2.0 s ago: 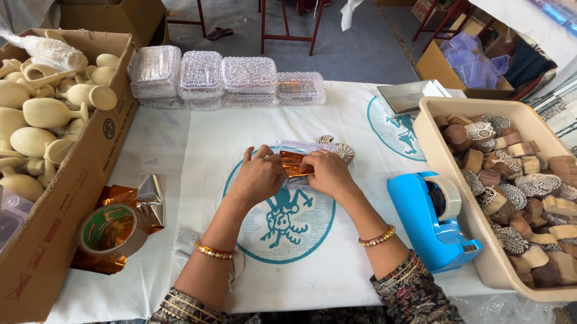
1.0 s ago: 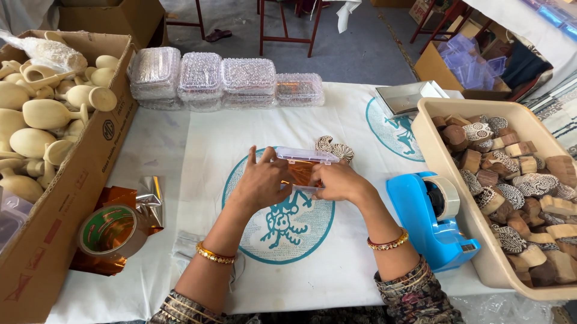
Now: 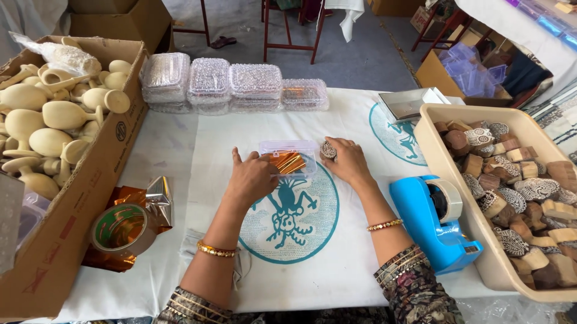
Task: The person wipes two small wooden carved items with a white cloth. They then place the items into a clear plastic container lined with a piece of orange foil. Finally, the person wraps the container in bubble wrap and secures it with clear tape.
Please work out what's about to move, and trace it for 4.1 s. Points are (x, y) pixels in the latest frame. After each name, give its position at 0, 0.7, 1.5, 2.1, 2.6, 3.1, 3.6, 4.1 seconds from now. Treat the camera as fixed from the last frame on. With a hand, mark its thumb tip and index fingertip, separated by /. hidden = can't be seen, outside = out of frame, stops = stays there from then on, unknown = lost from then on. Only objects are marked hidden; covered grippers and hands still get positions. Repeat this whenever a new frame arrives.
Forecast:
small piece of orange foil: (288, 163) (286, 162) (274, 166) (293, 165) (290, 167) (290, 168) (289, 174) (289, 168)
paisley-shaped carved wooden block: (328, 150) (315, 156) (277, 158) (277, 160) (280, 164) stops
round carved wooden block: (345, 157) (345, 157) (345, 157) (345, 161) (310, 161) (302, 162) (302, 168) (301, 163)
left hand: (275, 179)/(275, 176) (266, 181)/(279, 172) (268, 175)/(272, 155) (272, 164)/(281, 151) (272, 159)/(278, 145) (274, 160)/(279, 146) (261, 157)/(269, 156) (282, 188)/(285, 156)
right hand: (324, 162)/(326, 139) (314, 167)/(310, 141) (273, 171)/(281, 144) (334, 177)/(340, 147) (305, 177)/(307, 146) (296, 175)/(297, 148) (316, 160)/(314, 157) (304, 190)/(310, 172)

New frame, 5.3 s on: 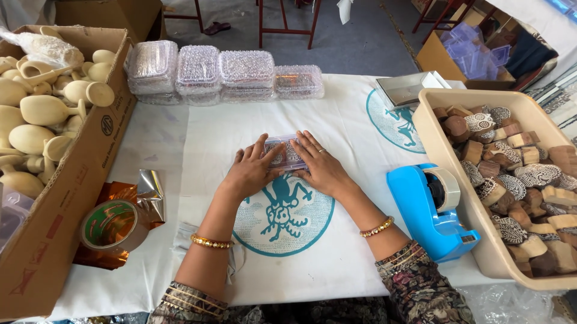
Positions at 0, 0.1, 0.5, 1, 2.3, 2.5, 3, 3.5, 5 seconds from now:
small piece of orange foil: (283, 157) (283, 157) (283, 158) (279, 157) hidden hidden hidden (262, 160) (262, 160)
paisley-shaped carved wooden block: hidden hidden (274, 156) (271, 156) hidden hidden hidden (261, 158) (261, 158)
left hand: (283, 171)/(283, 145) (283, 172)/(282, 146) (282, 176)/(273, 135) (279, 169)/(272, 138) (281, 160)/(278, 139) (277, 162)/(279, 141) (278, 153)/(283, 149) outside outside/(465, 309)
right hand: (294, 175)/(291, 140) (293, 176)/(291, 141) (290, 186)/(292, 136) (287, 188)/(286, 143) unknown

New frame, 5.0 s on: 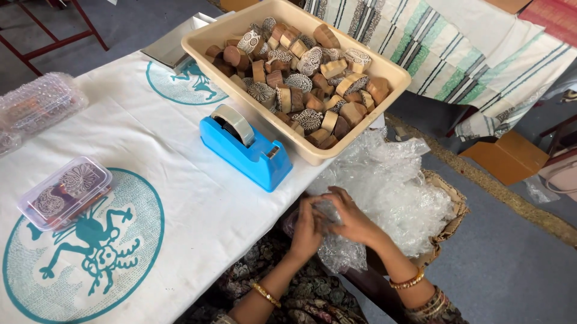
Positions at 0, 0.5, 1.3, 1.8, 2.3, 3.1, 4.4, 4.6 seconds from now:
sheet of bubble wrap: (338, 236) (324, 203) (317, 214) (299, 232) (119, 216) (65, 177) outside (41, 195)
left hand: (321, 222)/(323, 197) (307, 210)/(312, 199) (295, 212)/(301, 204) (265, 218)/(283, 210) (47, 256)/(55, 217) outside outside (1, 213)/(11, 206)
right hand: (327, 234)/(318, 196) (398, 188)/(389, 178) (356, 188)/(352, 174) (327, 205)/(318, 202) (147, 149)/(126, 146) (85, 121)/(76, 104) (41, 198)/outside (82, 194)/(25, 191)

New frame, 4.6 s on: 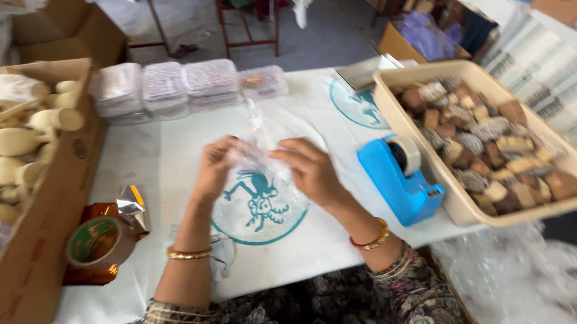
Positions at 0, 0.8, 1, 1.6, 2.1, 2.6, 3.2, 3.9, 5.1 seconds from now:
sheet of bubble wrap: (270, 153) (452, 255) hidden hidden hidden hidden hidden hidden hidden
sheet of bubble wrap: hidden hidden hidden (533, 266) outside (342, 187) (287, 154) (258, 150) (240, 150)
left hand: (240, 154)/(245, 152) (218, 143)/(221, 146) (232, 149)/(236, 150) (229, 154)/(231, 153) (212, 147)/(216, 143) (323, 175)/(326, 145) (236, 133)/(226, 117) (268, 141)/(283, 122) (169, 118)/(179, 118)
right hand: (295, 164)/(275, 147) (453, 251)/(447, 239) (447, 255)/(444, 250) (576, 247)/outside outside (339, 161)/(337, 125) (320, 119)/(318, 109) (296, 137)/(295, 129) (287, 145)/(286, 137)

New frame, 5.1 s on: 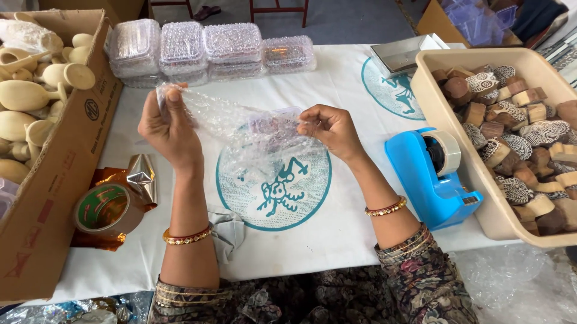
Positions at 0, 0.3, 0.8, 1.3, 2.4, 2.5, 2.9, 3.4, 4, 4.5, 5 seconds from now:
sheet of bubble wrap: (248, 131) (253, 118) (241, 107) (246, 120) (258, 119) (260, 120) (259, 118) (265, 122) (245, 105) (187, 90) (190, 72)
left hand: (172, 89)/(184, 89) (171, 87)/(182, 91) (207, 103)/(172, 68) (190, 105)/(193, 103) (263, 157)/(267, 122) (258, 151)/(264, 124) (247, 137)/(258, 126) (252, 133)/(248, 130) (193, 98)/(193, 102) (145, 97)/(146, 110) (190, 102)/(188, 104)
right hand: (299, 130)/(299, 121) (324, 106)/(329, 89) (273, 153)/(276, 146) (291, 130)/(289, 119) (278, 145)/(276, 139) (283, 138)/(281, 135) (294, 120)/(295, 121) (324, 105)/(325, 108) (328, 113)/(326, 113) (313, 126)/(307, 131) (286, 159)/(278, 114)

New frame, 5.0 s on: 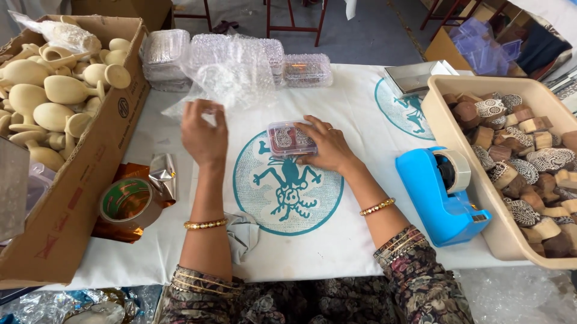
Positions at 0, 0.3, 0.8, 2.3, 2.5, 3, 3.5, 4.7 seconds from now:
clear plastic container with hinged lid: (294, 140) (316, 132) (326, 113) (307, 130) (299, 141) (298, 143) stops
small piece of orange foil: hidden hidden hidden (300, 133) (299, 145) (296, 143) (294, 145) (298, 142)
paisley-shaped carved wooden block: (283, 138) (306, 127) hidden hidden hidden hidden hidden hidden
round carved wooden block: (304, 137) (325, 133) hidden hidden hidden hidden hidden hidden
sheet of bubble wrap: (225, 79) (253, 99) (282, 134) (298, 155) (298, 155) (298, 155) (298, 155) (294, 159)
left hand: (216, 107)/(214, 108) (258, 130)/(260, 126) (303, 177)/(333, 171) (239, 149)/(247, 113) (265, 154)/(275, 115) (272, 138)/(273, 122) (266, 138)/(264, 132) (284, 153)/(289, 148)
right hand: (300, 168)/(296, 124) (313, 159)/(318, 122) (320, 142)/(334, 99) (314, 127)/(319, 125) (314, 121)/(315, 135) (306, 138)/(318, 122) (306, 139)/(309, 139) (304, 191)/(300, 186)

